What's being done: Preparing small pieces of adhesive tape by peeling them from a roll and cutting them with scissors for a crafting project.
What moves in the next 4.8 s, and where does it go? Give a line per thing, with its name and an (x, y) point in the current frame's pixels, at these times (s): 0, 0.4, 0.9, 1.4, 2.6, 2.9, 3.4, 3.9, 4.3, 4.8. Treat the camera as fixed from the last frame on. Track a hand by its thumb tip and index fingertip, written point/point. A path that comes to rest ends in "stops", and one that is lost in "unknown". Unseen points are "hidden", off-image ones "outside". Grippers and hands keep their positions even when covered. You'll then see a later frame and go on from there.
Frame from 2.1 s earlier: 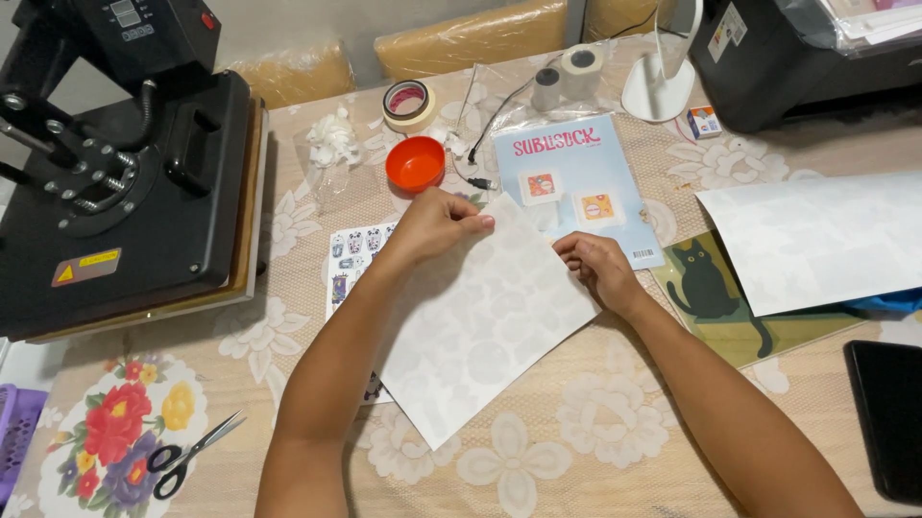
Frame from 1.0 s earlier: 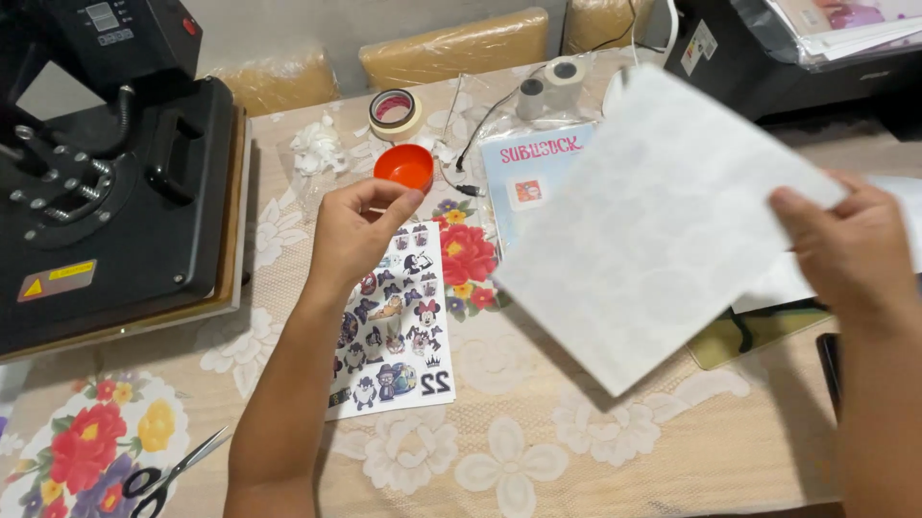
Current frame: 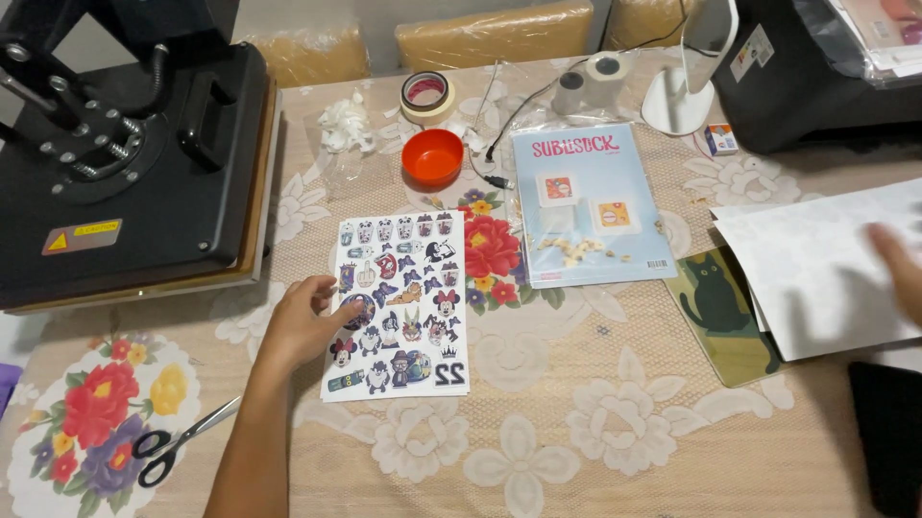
blue Sublistick paper pack: (591, 203) (591, 203) (591, 203) (589, 199) (607, 184) (608, 183) (607, 182) (608, 180) (611, 180) (620, 185)
left hand: (361, 307)/(334, 285) (362, 295)/(331, 277) (356, 294)/(332, 279) (499, 312)/(500, 285) (558, 250)/(565, 236) (559, 248)/(562, 244) (557, 248)/(560, 245) (554, 247)/(557, 244) (556, 249)/(558, 243) (561, 268)/(553, 231)

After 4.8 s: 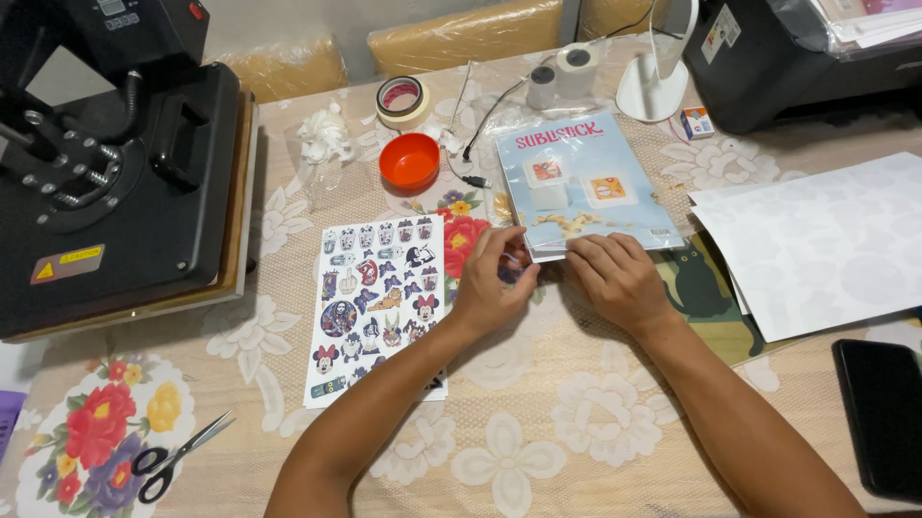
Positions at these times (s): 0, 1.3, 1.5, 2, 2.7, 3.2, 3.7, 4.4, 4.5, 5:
blue Sublistick paper pack: (583, 183) (578, 183) (579, 183) (582, 183) (584, 184) (568, 191) stops
blank glossy white sheet: hidden hidden hidden hidden hidden (559, 262) (561, 268) (564, 293) (563, 303) (573, 401)
left hand: (534, 269)/(523, 232) (535, 262)/(521, 231) (537, 263)/(522, 232) (548, 267)/(523, 231) (553, 264)/(547, 259) (526, 265)/(526, 263) (548, 281)/(548, 279) (547, 330)/(547, 326) (545, 357)/(546, 349) (540, 512)/(545, 489)
right hand: (565, 261)/(565, 253) (574, 259)/(564, 252) (574, 258)/(564, 253) (572, 259)/(566, 250) (581, 262)/(569, 250) (599, 264)/(593, 260) (586, 281)/(580, 273) (572, 321)/(583, 267) (587, 311)/(582, 265) (587, 296)/(587, 270)

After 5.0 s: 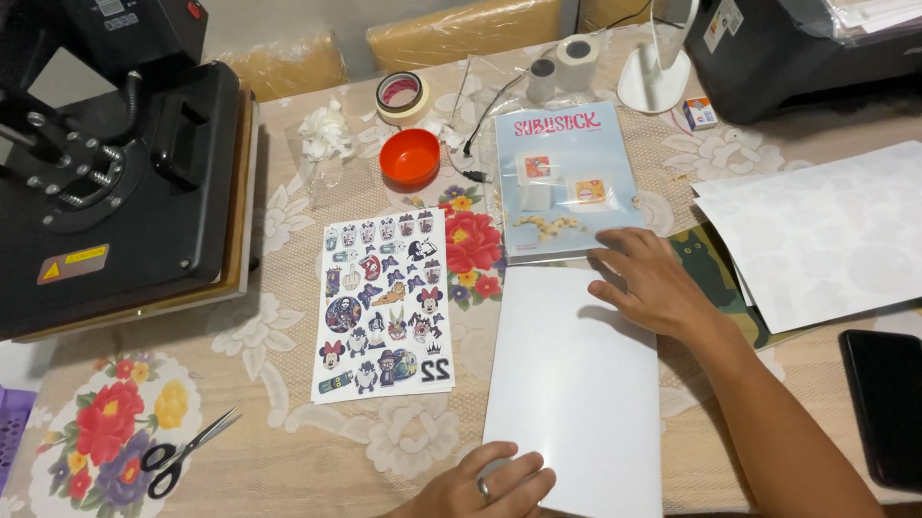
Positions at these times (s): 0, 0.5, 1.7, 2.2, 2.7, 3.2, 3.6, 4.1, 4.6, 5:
blank glossy white sheet: (575, 388) (559, 407) (557, 345) (556, 332) stops
white adhesive roll with black core: (542, 79) (542, 79) (542, 79) (541, 78) (514, 58) (486, 344) (501, 392) (457, 397) (529, 361) (535, 332)
black-handled scissors: (183, 453) (183, 453) (183, 453) (183, 453) (183, 453) (183, 453) (183, 453) (183, 453) (202, 446) (361, 403)
left hand: (543, 500)/(548, 478) (536, 516)/(535, 507) (567, 443)/(551, 419) unknown
right hand: (590, 286)/(590, 261) (556, 306)/(588, 299) (591, 115)/(611, 85) (550, 78)/(550, 66) (515, 81)/(522, 69) (484, 371)/(483, 348) (520, 365)/(520, 328) (454, 407)/(452, 339) (525, 363)/(523, 296) (539, 311)/(547, 278)

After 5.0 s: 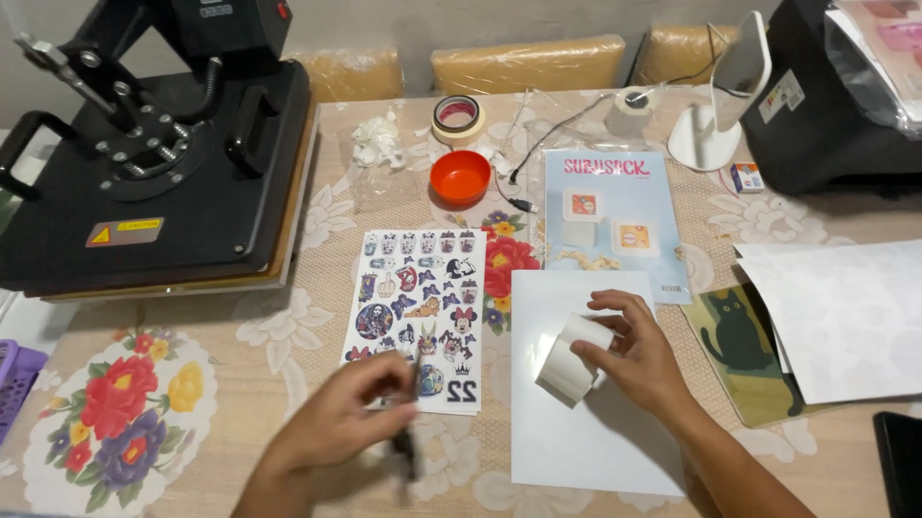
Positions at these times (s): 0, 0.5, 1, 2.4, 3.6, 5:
black-handled scissors: (411, 410) (591, 327) (608, 312) (669, 289) (645, 345) (642, 339)
left hand: (413, 410)/(411, 399) (588, 324)/(575, 313) (581, 342)/(570, 321) (580, 335)/(574, 276) (583, 321)/(570, 291) (585, 309)/(574, 286)
right hand: (578, 345)/(589, 313) (621, 349)/(596, 324) (620, 328)/(615, 311) (694, 306)/(675, 295) (653, 366)/(634, 360) (651, 355)/(625, 356)

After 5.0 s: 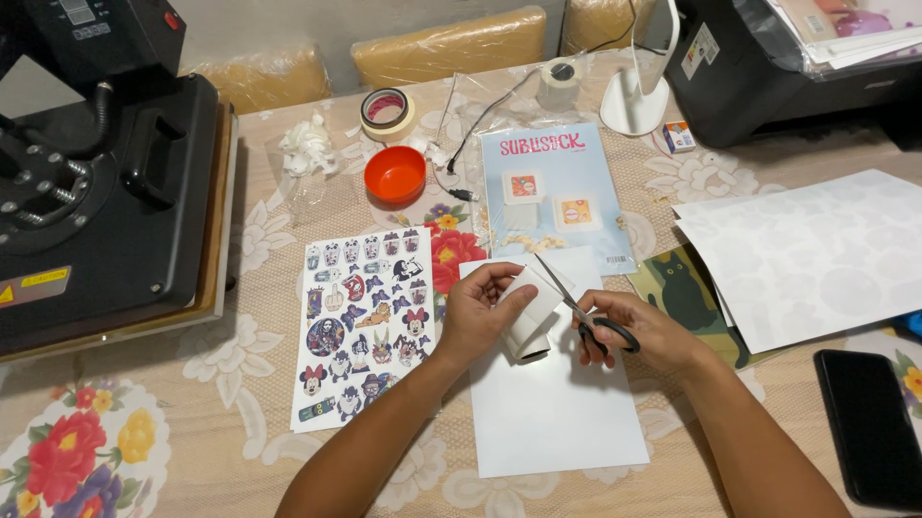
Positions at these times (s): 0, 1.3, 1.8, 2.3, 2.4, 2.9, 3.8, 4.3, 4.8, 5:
white adhesive roll with black core: (527, 331) (524, 331) (524, 329) (523, 330) (522, 329) (530, 325) (541, 322) (534, 314) stops
black-handled scissors: (583, 315) (581, 318) (580, 318) (579, 317) (579, 316) (593, 281) (619, 266) (619, 331) (588, 319) (586, 318)
left hand: (529, 292)/(517, 270) (528, 291)/(517, 269) (529, 291)/(518, 268) (533, 291)/(521, 268) (534, 292)/(522, 268) (547, 307)/(537, 282) (542, 303)/(542, 296) (510, 277)/(516, 269) (518, 284)/(524, 277) (520, 285)/(526, 277)
right hand: (593, 331)/(573, 333) (587, 338)/(578, 335) (583, 343)/(580, 333) (580, 344)/(578, 333) (580, 341)/(578, 331) (574, 316)/(575, 281) (593, 294)/(611, 263) (617, 359)/(613, 346) (588, 342)/(579, 336) (586, 341)/(579, 335)

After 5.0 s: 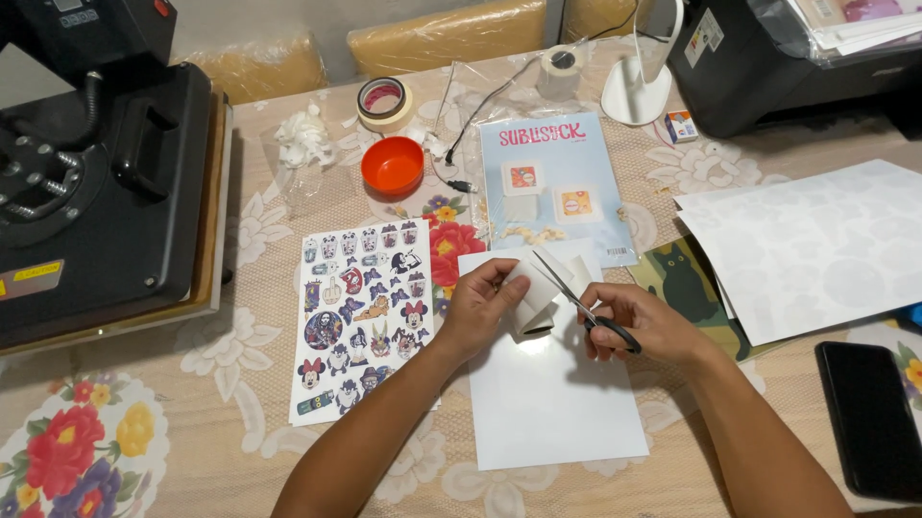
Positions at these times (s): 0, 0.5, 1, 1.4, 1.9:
black-handled scissors: (586, 311) (587, 311) (585, 312) (582, 311) (621, 257)
left hand: (520, 278)/(525, 270) (524, 279)/(530, 269) (521, 277)/(529, 266) (521, 276)/(528, 265) (553, 319)/(536, 265)
right hand: (587, 335)/(580, 328) (585, 337)/(581, 328) (583, 342)/(582, 329) (581, 342)/(581, 327) (614, 275)/(605, 269)

